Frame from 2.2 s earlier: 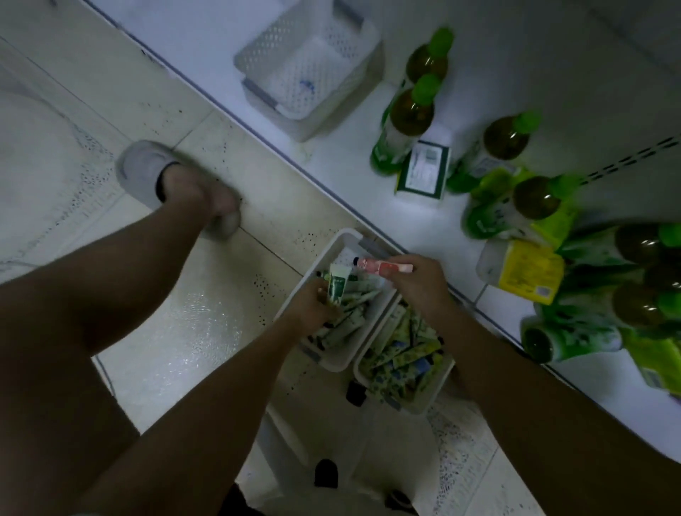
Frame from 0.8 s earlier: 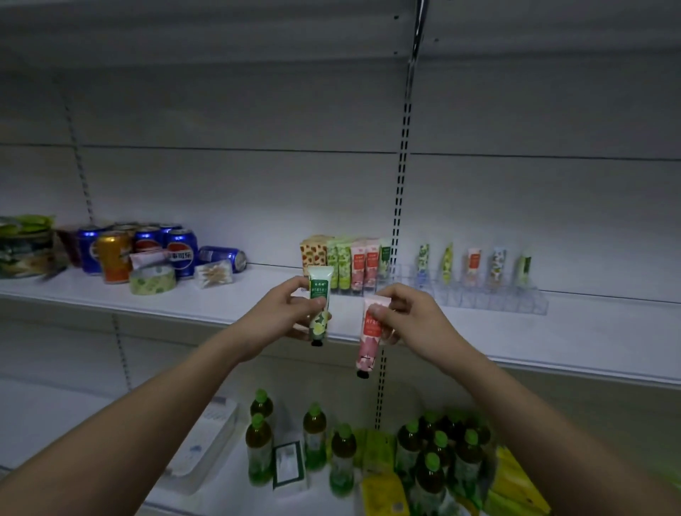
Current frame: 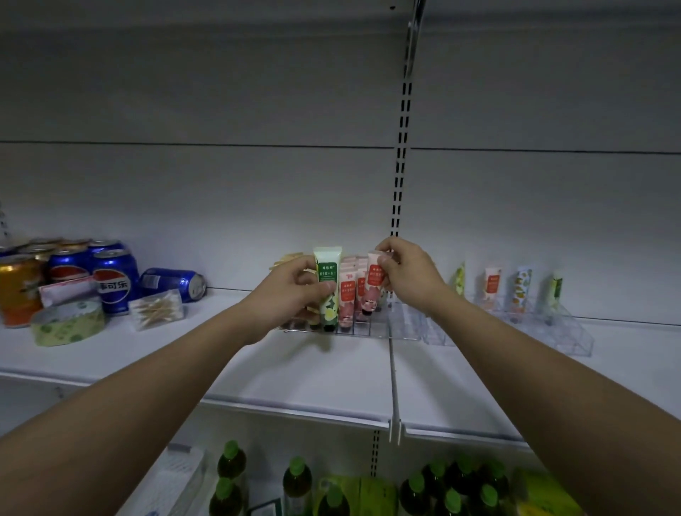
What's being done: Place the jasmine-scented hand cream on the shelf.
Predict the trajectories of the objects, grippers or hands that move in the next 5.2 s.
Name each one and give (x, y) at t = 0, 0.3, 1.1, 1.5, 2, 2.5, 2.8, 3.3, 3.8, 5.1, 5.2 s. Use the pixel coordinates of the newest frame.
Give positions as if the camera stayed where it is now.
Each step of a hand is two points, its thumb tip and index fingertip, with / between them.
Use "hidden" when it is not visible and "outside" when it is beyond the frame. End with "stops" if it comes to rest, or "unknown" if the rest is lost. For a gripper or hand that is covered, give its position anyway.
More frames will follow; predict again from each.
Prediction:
pink hand cream tube: (372, 283) (363, 300) (362, 307) stops
green jasmine hand cream tube: (328, 286) (336, 284) (380, 247) (394, 259) (396, 270) (393, 282) stops
left hand: (333, 285)/(335, 272) (342, 281)/(342, 272) (383, 233)/(378, 221) (399, 235)/(400, 231) (401, 244)/(402, 239) (391, 253)/(397, 250) (395, 252)/(398, 248) (381, 292)/(387, 284) outside outside outside
right hand: (382, 252)/(375, 259) (367, 269)/(361, 274) (385, 355)/(380, 349) (392, 351)/(383, 346) (393, 352)/(384, 347) (392, 352)/(383, 347) (393, 353)/(384, 347) (398, 342)/(392, 338) outside outside outside

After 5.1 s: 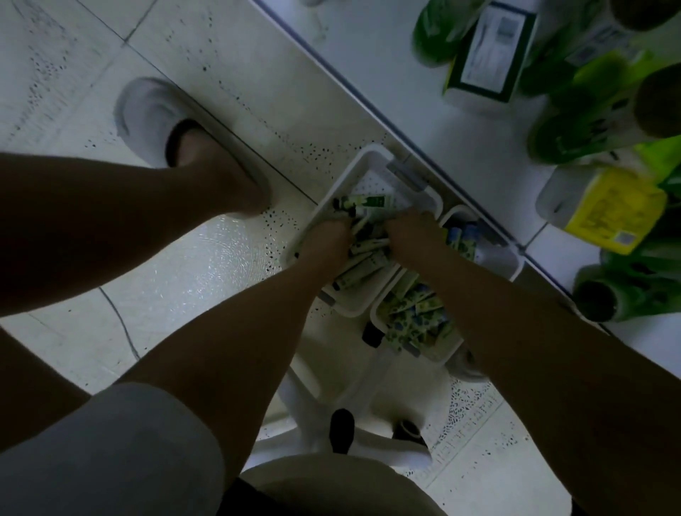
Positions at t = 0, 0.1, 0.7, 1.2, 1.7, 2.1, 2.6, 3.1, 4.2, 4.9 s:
green jasmine hand cream tube: hidden (352, 218) (429, 140) (653, 127) outside hidden hidden hidden hidden hidden
green jasmine hand cream tube: hidden (375, 241) (518, 247) outside outside hidden hidden hidden hidden hidden
left hand: (353, 230)/(353, 227) (347, 226)/(351, 227) (457, 171)/(461, 171) outside unknown
right hand: (394, 245)/(392, 239) (397, 241)/(399, 242) (572, 270)/(558, 256) unknown

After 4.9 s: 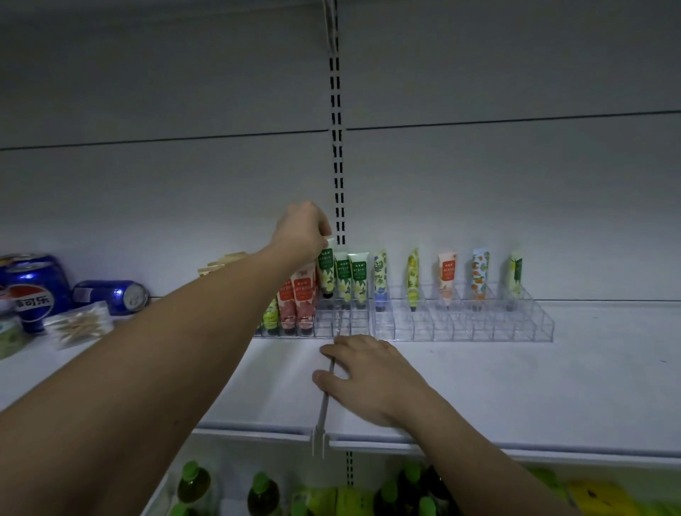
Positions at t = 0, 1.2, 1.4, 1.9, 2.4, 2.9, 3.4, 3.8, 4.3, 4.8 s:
green jasmine hand cream tube: (326, 269) (328, 287) stops
green jasmine hand cream tube: hidden hidden hidden hidden hidden hidden outside outside outside (86, 460)
left hand: (324, 238)/(327, 230) (281, 314)/(292, 304) (197, 387)/(211, 364) outside outside outside outside outside outside (68, 484)/(128, 432)
right hand: (315, 370)/(320, 342) (317, 366)/(327, 348) (305, 366)/(310, 359) outside outside outside outside outside outside outside

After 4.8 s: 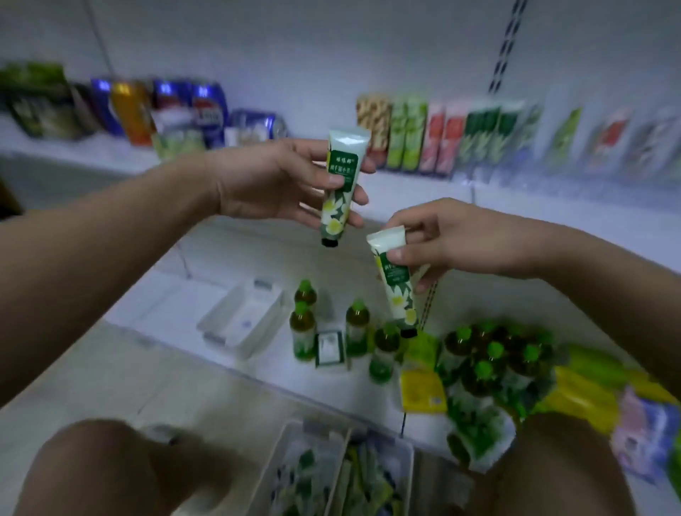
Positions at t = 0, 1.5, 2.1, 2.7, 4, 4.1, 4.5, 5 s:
green jasmine hand cream tube: (340, 186) (500, 84) (508, 98) (495, 122) (491, 127) stops
green jasmine hand cream tube: (396, 281) (547, 82) (532, 103) (534, 100) (513, 122) stops
left hand: (333, 197)/(364, 177) (504, 58)/(509, 50) (512, 70)/(515, 63) (498, 94)/(505, 86) (516, 197)/(514, 192) (502, 189)/(490, 191) (335, 255)/(341, 248) (281, 450)/(282, 450)
right hand: (388, 258)/(384, 259) (564, 39)/(547, 41) (546, 69)/(533, 69) (551, 66)/(539, 66) (525, 92)/(516, 94) (502, 113)/(495, 121) (394, 205)/(386, 222) (327, 503)/(339, 514)

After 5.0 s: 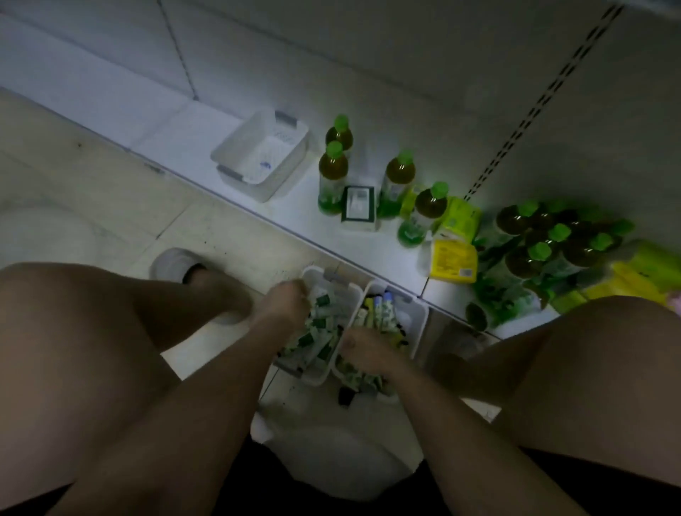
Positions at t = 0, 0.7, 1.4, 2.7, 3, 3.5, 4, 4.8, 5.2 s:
green jasmine hand cream tube: hidden hidden (320, 290) hidden outside outside outside outside outside
green jasmine hand cream tube: hidden hidden (332, 321) hidden outside outside outside outside outside
left hand: (302, 301)/(303, 300) (312, 334)/(308, 338) (317, 298)/(317, 287) unknown
right hand: (344, 350)/(356, 360) (315, 352)/(311, 352) (327, 327)/(327, 317) unknown

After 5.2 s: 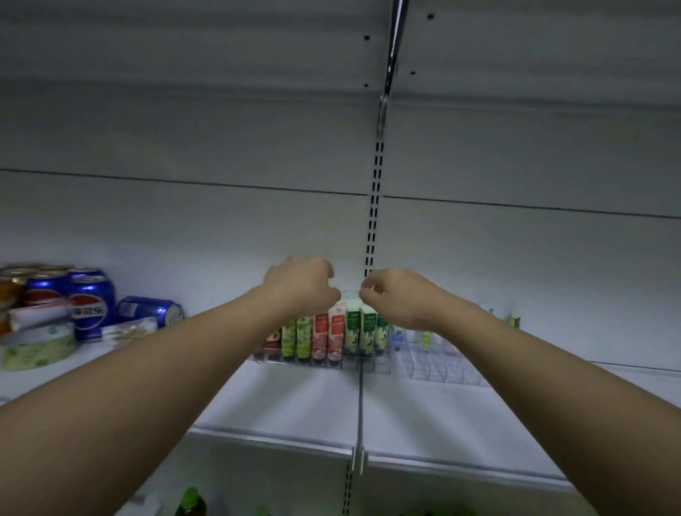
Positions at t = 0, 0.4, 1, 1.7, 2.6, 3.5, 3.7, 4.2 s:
green jasmine hand cream tube: hidden hidden hidden hidden outside (239, 494) (275, 396) (335, 315)
green jasmine hand cream tube: hidden hidden hidden hidden outside (269, 513) (340, 427) (417, 336)
left hand: (340, 284)/(333, 266) (234, 409)/(233, 396) outside outside outside (246, 495)/(255, 470) (285, 400)/(285, 358) (344, 316)/(337, 277)
right hand: (359, 288)/(361, 290) (262, 410)/(274, 405) outside outside outside (265, 473)/(260, 483) (332, 390)/(319, 383) (418, 308)/(414, 301)

